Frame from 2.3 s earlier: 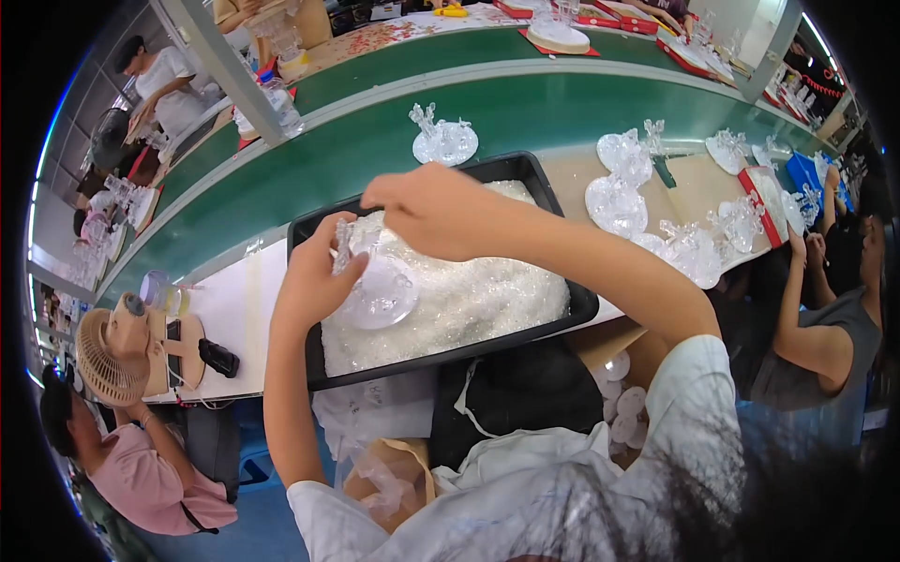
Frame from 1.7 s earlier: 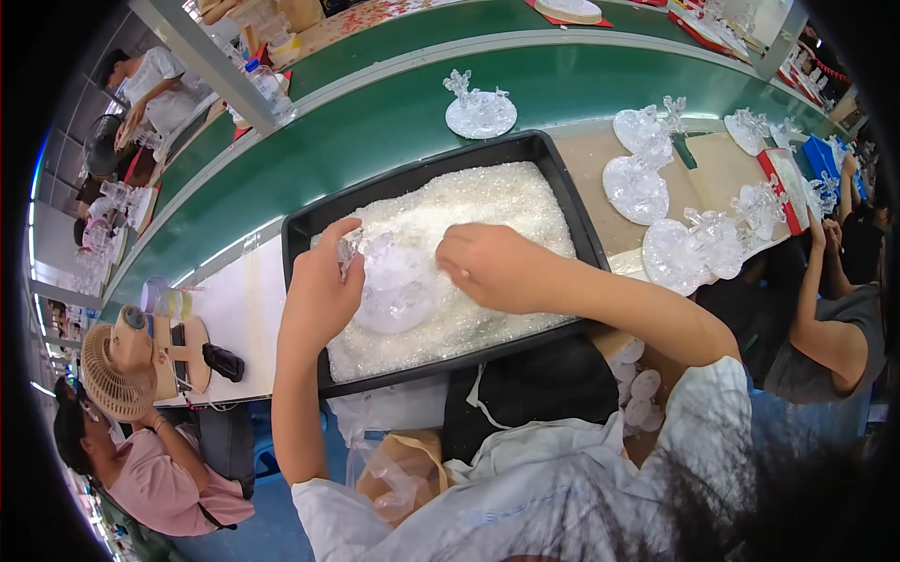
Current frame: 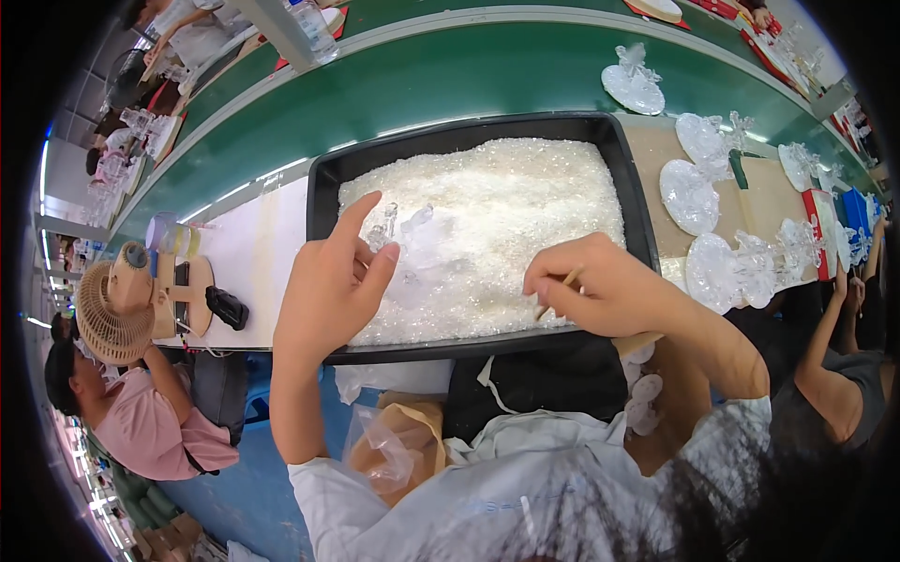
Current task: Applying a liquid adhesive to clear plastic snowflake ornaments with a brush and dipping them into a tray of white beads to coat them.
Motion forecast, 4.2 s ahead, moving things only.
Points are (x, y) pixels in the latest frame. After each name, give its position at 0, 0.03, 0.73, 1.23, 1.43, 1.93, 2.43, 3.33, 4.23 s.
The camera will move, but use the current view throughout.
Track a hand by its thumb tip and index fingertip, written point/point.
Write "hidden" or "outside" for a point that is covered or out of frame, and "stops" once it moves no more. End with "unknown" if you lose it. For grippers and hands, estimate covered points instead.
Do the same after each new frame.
clear plastic snowflake ornament with round base: (408, 253) (408, 252) (420, 250) (432, 260) (436, 255) (444, 253) (436, 257) (410, 255) (412, 243)
small wooden paintbrush: (562, 288) (559, 289) (542, 274) (531, 294) (562, 284) (559, 283) (531, 293) (592, 274) (540, 206)
left hand: (391, 251)/(379, 205) (390, 249)/(379, 202) (373, 258)/(406, 232) (411, 293)/(390, 278) (426, 290)/(392, 277) (444, 271)/(411, 275) (423, 276)/(421, 233) (362, 272)/(372, 260) (378, 221)/(374, 184)
right hand: (536, 284)/(528, 289) (534, 287)/(526, 292) (520, 278)/(511, 281) (511, 302)/(503, 304) (540, 293)/(529, 297) (538, 292)/(535, 295) (508, 305)/(505, 315) (573, 265)/(564, 264) (528, 211)/(513, 215)

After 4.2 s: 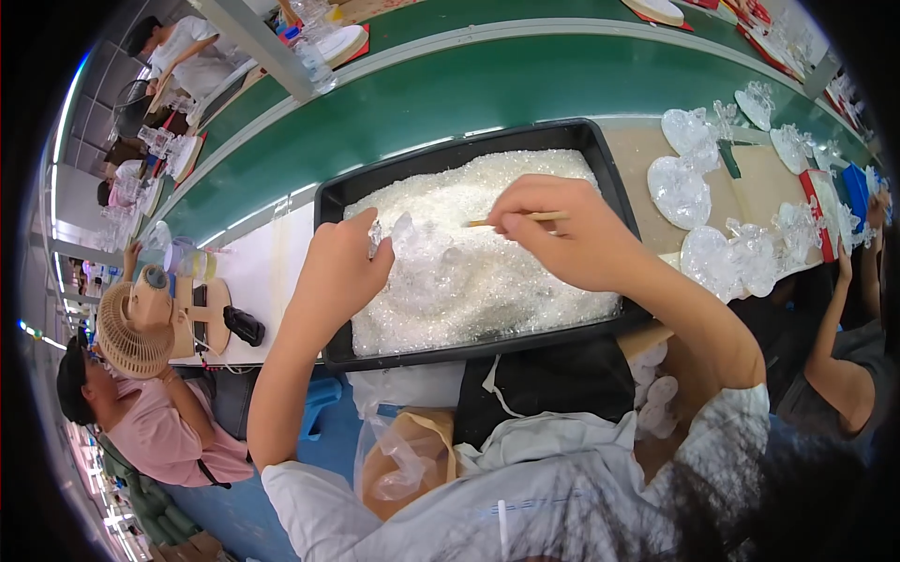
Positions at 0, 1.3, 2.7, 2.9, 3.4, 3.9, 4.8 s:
clear plastic snowflake ornament with round base: (412, 260) (420, 214) (393, 183) (397, 184) (399, 193) (410, 195) (472, 219)
small wooden paintbrush: (520, 218) hidden hidden hidden (536, 188) (527, 234) (595, 245)
left hand: (380, 241)/(375, 208) (402, 291)/(422, 259) (318, 222)/(297, 200) (317, 225)/(297, 201) (319, 244)/(300, 225) (318, 239)/(287, 217) (417, 197)/(429, 156)
right hand: (510, 223)/(497, 228) (498, 159)/(460, 118) (505, 197)/(442, 129) (495, 229)/(412, 153) (523, 165)/(499, 64) (516, 216)/(460, 135) (689, 276)/(675, 216)

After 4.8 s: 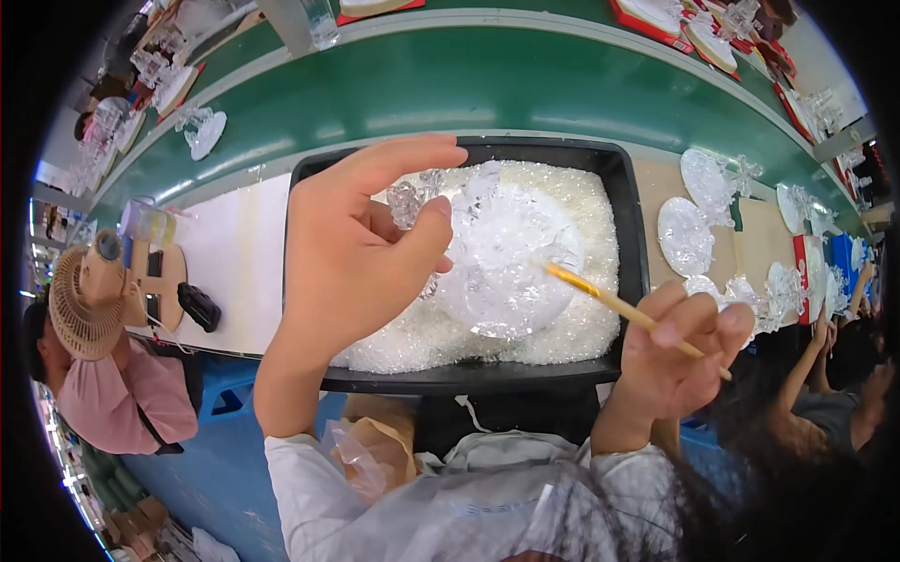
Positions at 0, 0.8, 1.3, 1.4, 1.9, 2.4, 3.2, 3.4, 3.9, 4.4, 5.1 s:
clear plastic snowflake ornament with round base: (492, 250) (483, 247) (484, 246) (484, 246) (470, 221) (474, 219) (505, 259) (504, 266) (504, 265) (501, 273) (509, 270)
small wooden paintbrush: (633, 316) (571, 355) (565, 356) (563, 357) (525, 361) (512, 343) (543, 354) (541, 349) (546, 358) (524, 369) (529, 364)
left hand: (428, 209)/(452, 159) (431, 211)/(444, 177) (435, 208)/(449, 179) (440, 209)/(450, 182) (507, 218)/(465, 190) (515, 223)/(476, 189) (476, 234)/(472, 211) (477, 249)/(481, 224) (483, 245)/(476, 223) (470, 242)/(479, 222) (482, 244)/(470, 216)
right hand: (720, 373)/(724, 311) (578, 374)/(592, 368) (573, 384)/(586, 369) (578, 392)/(591, 378) (511, 417)/(528, 407) (502, 392)/(510, 383) (549, 374)/(557, 364) (545, 370)/(545, 361) (546, 384)/(554, 366) (519, 387)/(520, 375) (516, 386)/(525, 366)

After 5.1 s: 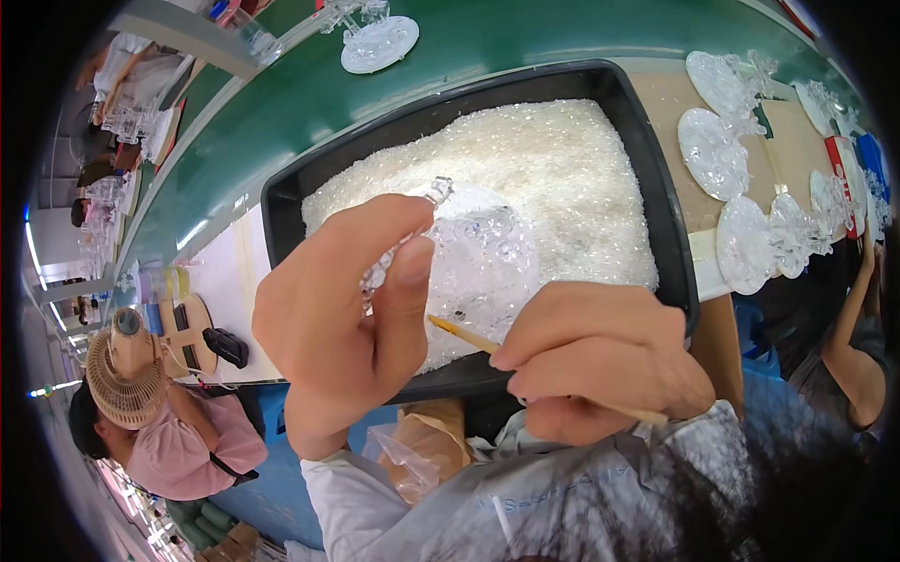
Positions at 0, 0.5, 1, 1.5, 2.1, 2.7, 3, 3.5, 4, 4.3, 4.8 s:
clear plastic snowflake ornament with round base: (471, 263) (469, 270) (464, 276) (462, 275) (454, 279) (455, 288) (406, 267) (382, 225) (345, 266) (362, 294) (371, 301)
small wooden paintbrush: (534, 365) (555, 356) (576, 339) (594, 334) (596, 331) (639, 320) (667, 47) outside outside (572, 93) (597, 336)
clear plastic snowflake ornament with round base: (377, 41) (377, 41) (377, 41) (377, 41) (377, 41) (377, 41) (377, 41) outside (534, 77) (550, 183) (549, 183)
left hand: (418, 242)/(408, 204) (400, 242)/(399, 223) (403, 251)/(400, 224) (404, 251)/(402, 227) (382, 259)/(378, 235) (369, 285)/(369, 247) (317, 229)/(325, 206) (323, 158)/(324, 148) (279, 182)/(284, 173) (285, 195)/(295, 183) (313, 261)/(316, 247)
right hand: (526, 390)/(523, 375) (552, 373)/(551, 366) (564, 353)/(570, 350) (577, 342)/(580, 338) (585, 335)/(583, 332) (625, 328)/(627, 327) outside outside outside (555, 131)/(547, 105) (631, 370)/(628, 334)

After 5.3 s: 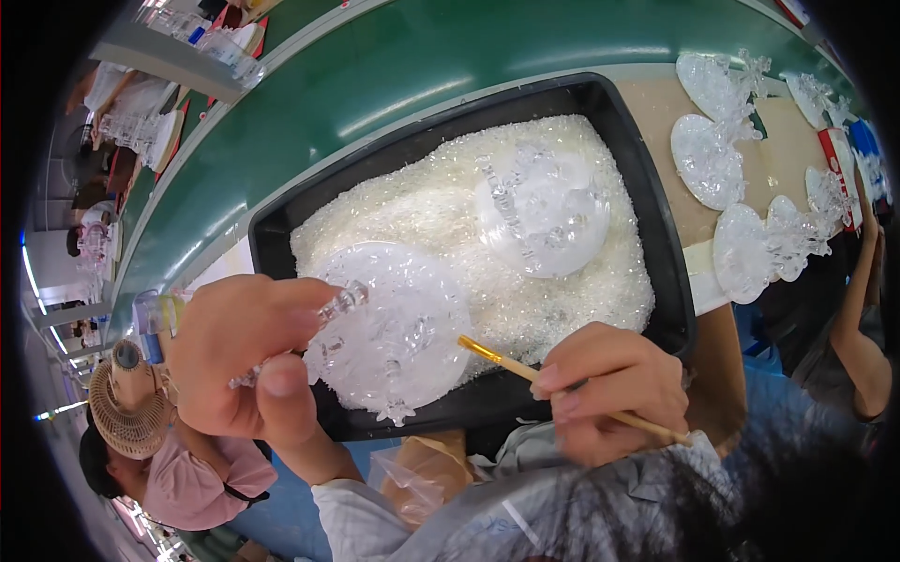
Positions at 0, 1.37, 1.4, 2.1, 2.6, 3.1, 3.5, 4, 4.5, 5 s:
clear plastic snowflake ornament with round base: (388, 326) (390, 345) (389, 346) (399, 339) (409, 342) (408, 339) (407, 336) (411, 338) stops
small wooden paintbrush: (570, 389) (571, 387) (570, 387) (562, 403) (560, 407) (566, 410) (560, 410) (564, 415) (562, 422) (549, 425)
left hand: (279, 363)/(290, 312) (310, 397)/(310, 338) (314, 395)/(315, 340) (350, 332)/(342, 311) (353, 346)/(346, 318) (341, 337)/(342, 313) (337, 330)/(338, 307) (333, 340)/(334, 311) (344, 380)/(326, 319) (346, 445)/(316, 325)
right hand: (557, 397)/(568, 397) (545, 395)/(558, 395) (544, 394)/(562, 396) (528, 410)/(536, 401) (534, 400)/(542, 405) (535, 415)/(541, 409) (525, 414)/(536, 409) (532, 433)/(549, 424) (534, 446)/(542, 428) (538, 450)/(541, 433)

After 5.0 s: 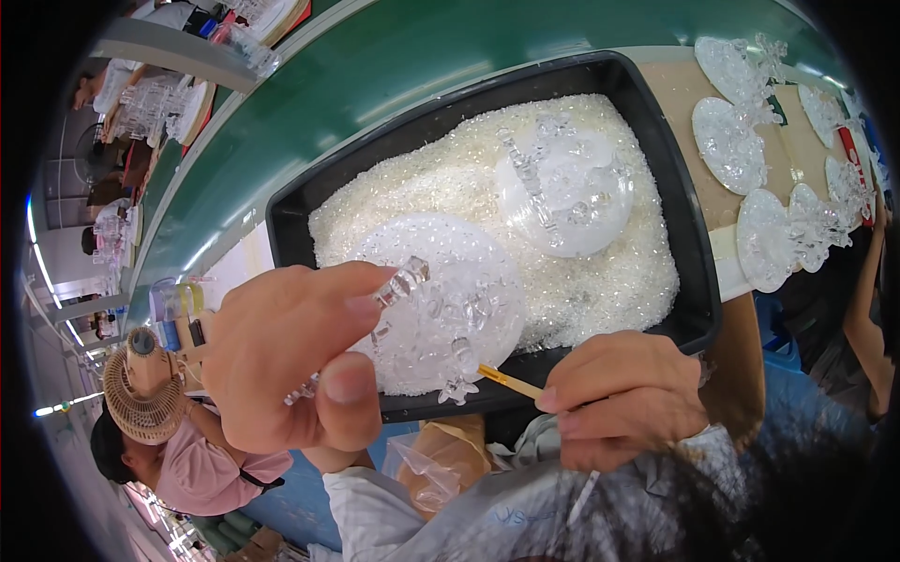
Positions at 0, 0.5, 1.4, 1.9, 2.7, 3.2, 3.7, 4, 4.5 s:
clear plastic snowflake ornament with round base: (435, 302) (435, 301) (465, 302) (450, 306) (449, 306) (440, 301) (350, 207) (329, 88) (340, 93)
small wooden paintbrush: (570, 406) (571, 402) (550, 397) (606, 389) (601, 393) (606, 397) (678, 387) (724, 355) (812, 271)
clear plastic snowflake ornament with round base: (564, 187) (564, 187) (564, 187) (564, 187) (564, 187) (564, 187) (564, 187) (564, 187) (638, 235)
left hand: (356, 417)/(331, 295) (360, 421)/(336, 306) (454, 344)/(430, 297) (394, 310)/(384, 282) (374, 307)/(369, 285) (339, 299)/(342, 266) (194, 152)/(218, 133) (276, 48)/(274, 58) (553, 135)/(531, 98)
right hand: (558, 433)/(562, 414) (559, 431)/(566, 414) (532, 410)/(530, 397) (580, 390)/(596, 392) (569, 398)/(584, 394) (576, 405)/(594, 399) (669, 414)/(672, 392) (649, 283)/(646, 224) (823, 237)/(783, 203)

